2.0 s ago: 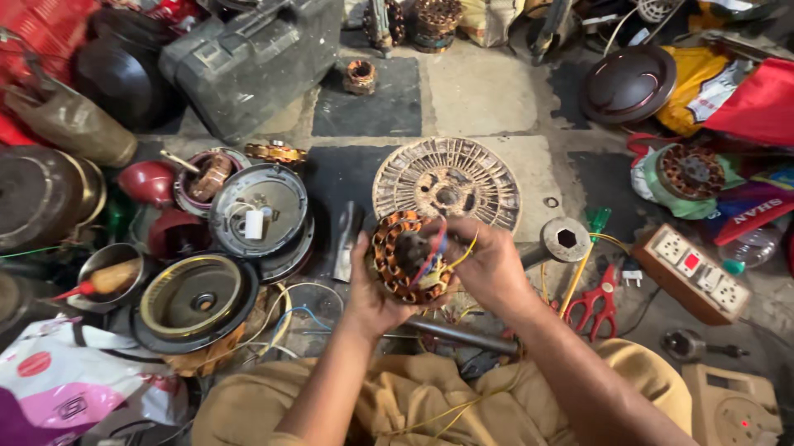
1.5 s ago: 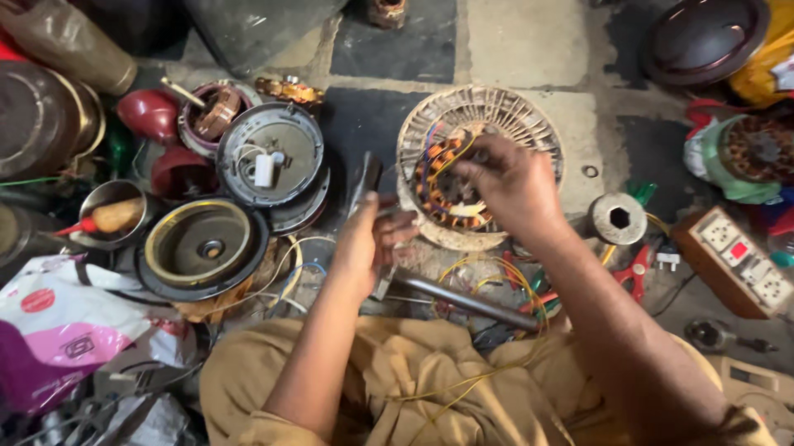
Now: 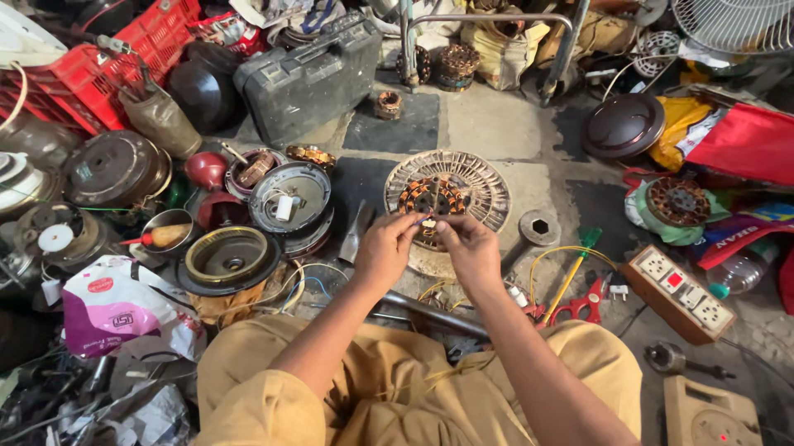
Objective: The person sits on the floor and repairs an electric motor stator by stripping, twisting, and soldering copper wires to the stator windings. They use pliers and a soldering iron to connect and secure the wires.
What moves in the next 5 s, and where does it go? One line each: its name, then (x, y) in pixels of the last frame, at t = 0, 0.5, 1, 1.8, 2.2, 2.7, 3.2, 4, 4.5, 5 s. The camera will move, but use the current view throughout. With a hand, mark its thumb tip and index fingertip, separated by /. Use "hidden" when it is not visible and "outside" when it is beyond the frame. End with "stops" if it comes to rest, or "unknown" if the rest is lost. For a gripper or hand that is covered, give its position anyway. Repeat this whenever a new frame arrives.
left hand: (416, 227)/(421, 213) (419, 234)/(418, 225) (413, 230)/(412, 225) (417, 236)/(417, 226) (424, 238)/(422, 226) (419, 240)/(419, 223) (420, 235)/(420, 229) (407, 227)/(405, 222) (412, 233)/(412, 226) (411, 230)/(411, 218)
right hand: (437, 222)/(436, 219) (442, 230)/(444, 217) (443, 227)/(441, 231) (450, 225)/(446, 232) (454, 224)/(450, 223) (452, 224)/(446, 224) (453, 227)/(446, 228) (447, 231)/(443, 232) stops

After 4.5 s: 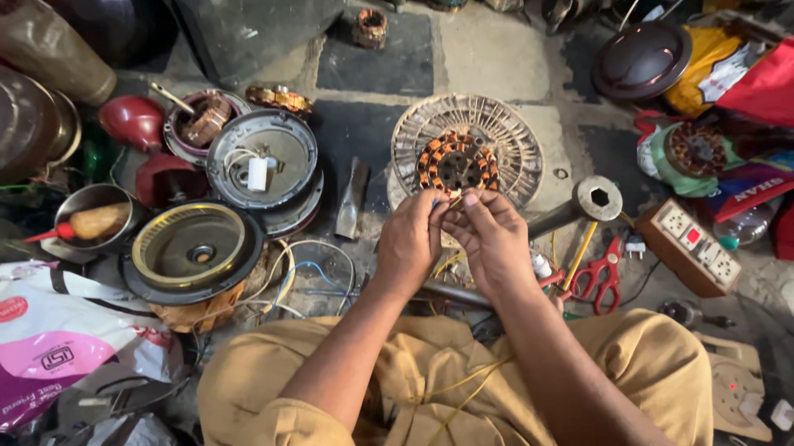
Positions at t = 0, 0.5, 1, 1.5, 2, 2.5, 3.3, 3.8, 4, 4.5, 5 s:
left hand: (442, 205)/(443, 196) (445, 203)/(445, 188) (435, 216)/(449, 180) (446, 213)/(452, 191) (454, 218)/(459, 209) (447, 214)/(453, 205) (436, 216)/(445, 203) (443, 215)/(448, 204) (427, 203)/(429, 185) (457, 413)/(451, 353) (463, 432)/(458, 404)
right hand: (473, 198)/(469, 195) (475, 196)/(473, 197) (466, 202)/(465, 201) (461, 206)/(465, 197) (478, 209)/(484, 202) (467, 220)/(470, 203) (464, 214)/(472, 215) (475, 219)/(478, 231) (477, 269)/(480, 265) (460, 320)/(458, 285) (461, 289)/(461, 278)

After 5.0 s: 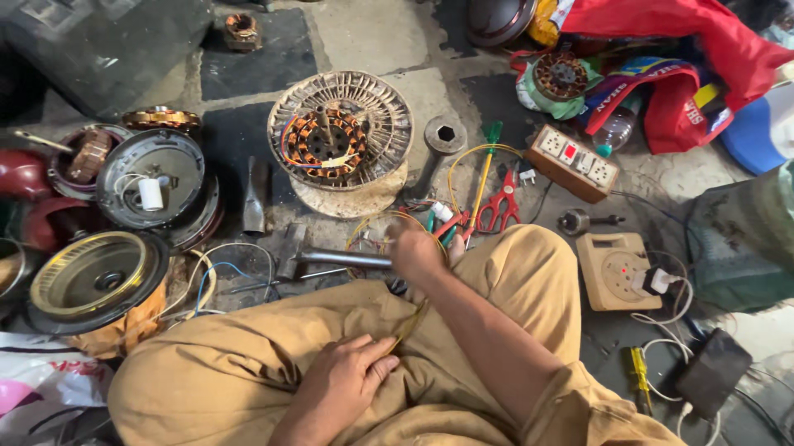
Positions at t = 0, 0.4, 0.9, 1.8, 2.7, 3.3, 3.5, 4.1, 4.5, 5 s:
short thin red wire: hidden hidden (485, 127) (376, 171) (377, 199) (378, 191) (377, 197) (366, 205) (341, 208) (343, 209)
left hand: (394, 361)/(390, 341) (380, 350)/(386, 334) (378, 260)/(380, 240) (308, 169)/(302, 166) (356, 199)/(351, 189) (350, 203)/(344, 203) (350, 208)/(342, 206) (334, 216)/(327, 212) stops
right hand: (387, 244)/(387, 235) (470, 232)/(474, 229) (529, 155)/(525, 155) (448, 195)/(443, 181) (388, 197)/(388, 194) (397, 181)/(403, 209) (394, 188)/(392, 208) (381, 194)/(379, 184) (388, 151)/(354, 116) (384, 148)/(367, 129)

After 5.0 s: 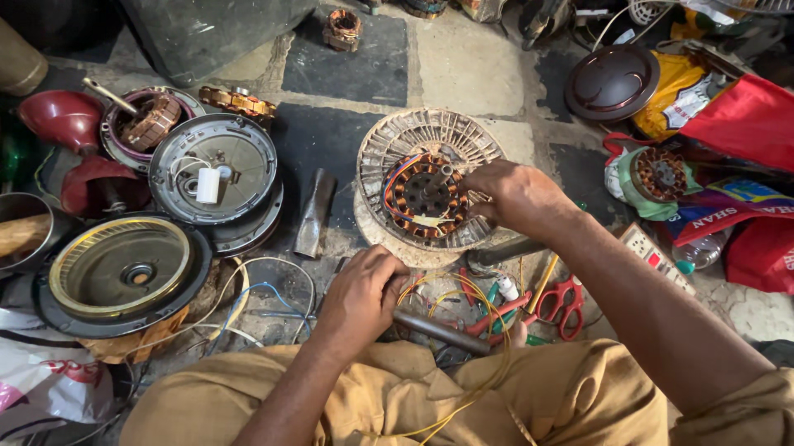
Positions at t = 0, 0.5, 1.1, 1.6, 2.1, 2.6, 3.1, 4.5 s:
right hand: (475, 215)/(462, 189) (481, 209)/(471, 195) (471, 200)/(476, 196) (467, 192)/(471, 204) (485, 215)/(488, 193) (472, 200)/(476, 190) (470, 201)/(474, 199) (476, 202)/(473, 191)

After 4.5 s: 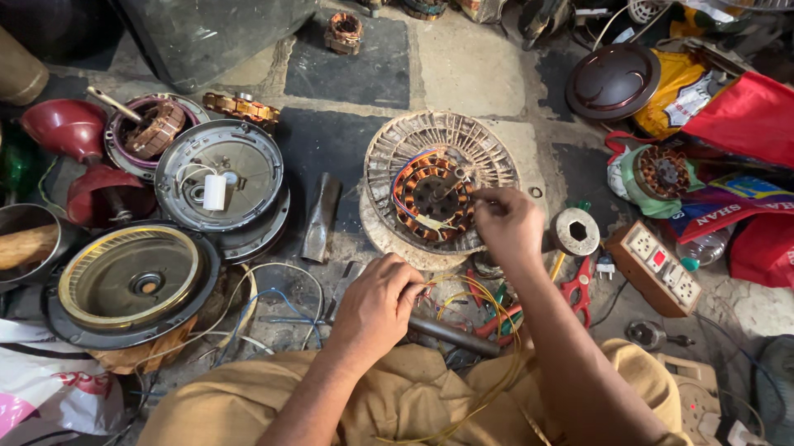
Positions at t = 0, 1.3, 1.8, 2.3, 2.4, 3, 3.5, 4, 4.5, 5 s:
short thin red wire: (432, 284) hidden hidden hidden hidden (413, 326) (421, 300) (429, 284) (448, 249) (463, 233)
left hand: (420, 286)/(413, 282) (451, 236)/(446, 228) (444, 249)/(444, 233) (442, 244)/(437, 228) (443, 243)/(438, 228) (402, 273)/(400, 245) (414, 303)/(414, 295) (415, 284)/(410, 278) (426, 239)/(420, 235) (448, 228)/(441, 219)
right hand: (483, 204)/(479, 193) (458, 238)/(460, 225) (457, 230)/(465, 199) (447, 233)/(458, 197) (447, 231)/(459, 196) (415, 302)/(403, 311) (430, 306)/(434, 304) (443, 291)/(437, 290) (469, 244)/(463, 250) (481, 237)/(474, 238)

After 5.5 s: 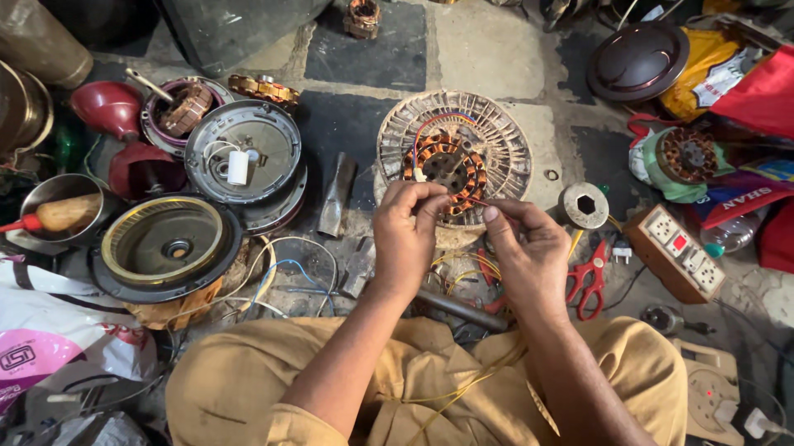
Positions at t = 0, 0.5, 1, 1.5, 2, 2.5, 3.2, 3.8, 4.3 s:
short thin red wire: (473, 201) (464, 200) (459, 200) (511, 139) (512, 146) (504, 141) (489, 137) (495, 134) (486, 141)
left hand: (446, 196)/(441, 191) (436, 195)/(432, 193) (429, 193)/(419, 185) (440, 199)/(402, 160) (455, 222)/(404, 168) stops
right hand: (490, 211)/(489, 206) (480, 212)/(486, 205) (478, 208)/(482, 199) (531, 155)/(538, 151) (529, 156)/(534, 148) (522, 149)/(526, 137) (500, 138)/(505, 126) (508, 135)/(512, 122) (493, 144)/(490, 132)

